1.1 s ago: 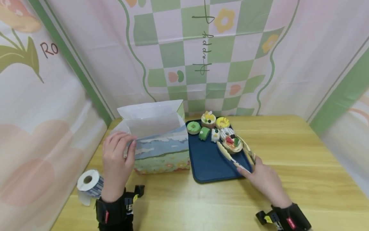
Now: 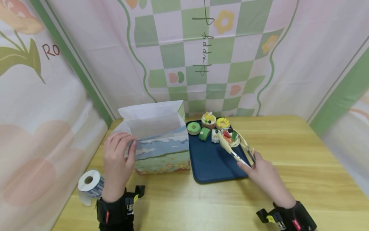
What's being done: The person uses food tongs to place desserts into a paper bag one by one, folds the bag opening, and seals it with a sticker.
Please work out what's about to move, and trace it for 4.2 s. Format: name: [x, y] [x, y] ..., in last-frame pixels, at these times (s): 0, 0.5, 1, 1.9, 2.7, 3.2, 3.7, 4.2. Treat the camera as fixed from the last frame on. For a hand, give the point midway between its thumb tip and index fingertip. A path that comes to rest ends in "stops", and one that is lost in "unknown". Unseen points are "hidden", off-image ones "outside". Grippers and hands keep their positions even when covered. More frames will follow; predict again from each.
cream-tipped metal food tongs: [239, 150] [239, 141] [235, 136] [226, 119] [201, 113] [184, 120] [176, 122] [177, 124]
fruit-topped round pastry: [231, 138] [227, 127] [221, 121] [209, 102] [183, 97] [165, 105] [159, 109] [165, 123]
right hand: [253, 158] [251, 150] [248, 142] [239, 129] [216, 123] [199, 129] [192, 131] [193, 130]

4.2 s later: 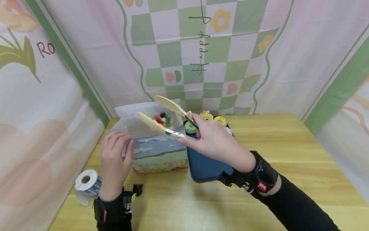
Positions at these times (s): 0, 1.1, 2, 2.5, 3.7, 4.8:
cream-tipped metal food tongs: [174, 123] [215, 118] [228, 128] [235, 134] [237, 142] [235, 144]
right hand: [190, 128] [228, 130] [241, 140] [247, 141] [250, 147] [247, 148]

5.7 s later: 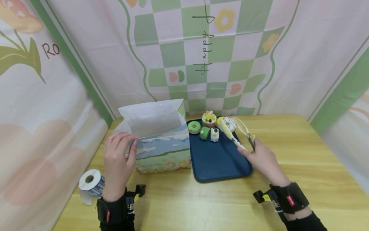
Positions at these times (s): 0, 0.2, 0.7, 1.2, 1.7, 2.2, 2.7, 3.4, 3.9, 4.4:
cream-tipped metal food tongs: [241, 137] [240, 135] [236, 128] [229, 120] [217, 116] [200, 120] [190, 126] [218, 121] [227, 130] [229, 137]
white donut with chocolate stripes: [228, 124] [226, 121] [220, 112] [210, 104] [195, 97] [178, 103] [165, 109] hidden hidden hidden
right hand: [252, 144] [251, 144] [248, 139] [242, 133] [231, 131] [216, 135] [205, 139] [230, 134] [238, 142] [241, 143]

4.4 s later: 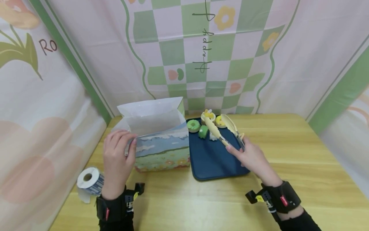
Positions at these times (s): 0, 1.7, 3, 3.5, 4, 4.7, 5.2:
cream-tipped metal food tongs: [228, 136] [226, 146] [226, 144] [227, 142] [226, 138] [224, 129] [225, 122]
small white cake roll: [213, 137] [213, 137] [216, 131] [216, 127] [214, 121] [211, 109] [210, 100]
right hand: [240, 142] [238, 151] [237, 150] [238, 147] [237, 144] [235, 137] [236, 133]

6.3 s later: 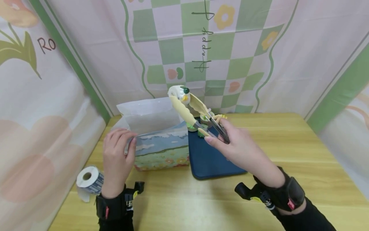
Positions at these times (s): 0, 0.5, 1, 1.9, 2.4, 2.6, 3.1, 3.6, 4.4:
cream-tipped metal food tongs: [201, 119] [190, 124] [204, 120] [215, 127] [213, 134] [212, 136] [211, 139] [212, 141] [212, 142]
small white cake roll: [179, 95] [166, 102] hidden hidden hidden hidden hidden hidden hidden
right hand: [216, 135] [205, 136] [217, 135] [225, 138] [225, 141] [225, 142] [224, 145] [224, 147] [225, 149]

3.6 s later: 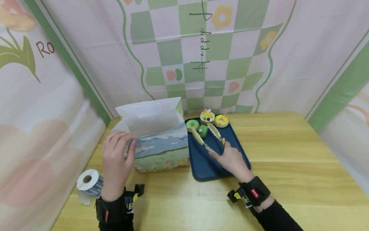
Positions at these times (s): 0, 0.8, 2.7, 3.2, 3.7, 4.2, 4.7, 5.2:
cream-tipped metal food tongs: [212, 141] [213, 143] [216, 132] [218, 126] [215, 119] [206, 118] [186, 126] [189, 122]
small green cake roll: [203, 131] [203, 131] [205, 115] [203, 106] [198, 96] [186, 93] [162, 102] [164, 129]
right hand: [225, 147] [225, 149] [228, 142] [230, 136] [228, 133] [219, 133] [201, 139] [204, 137]

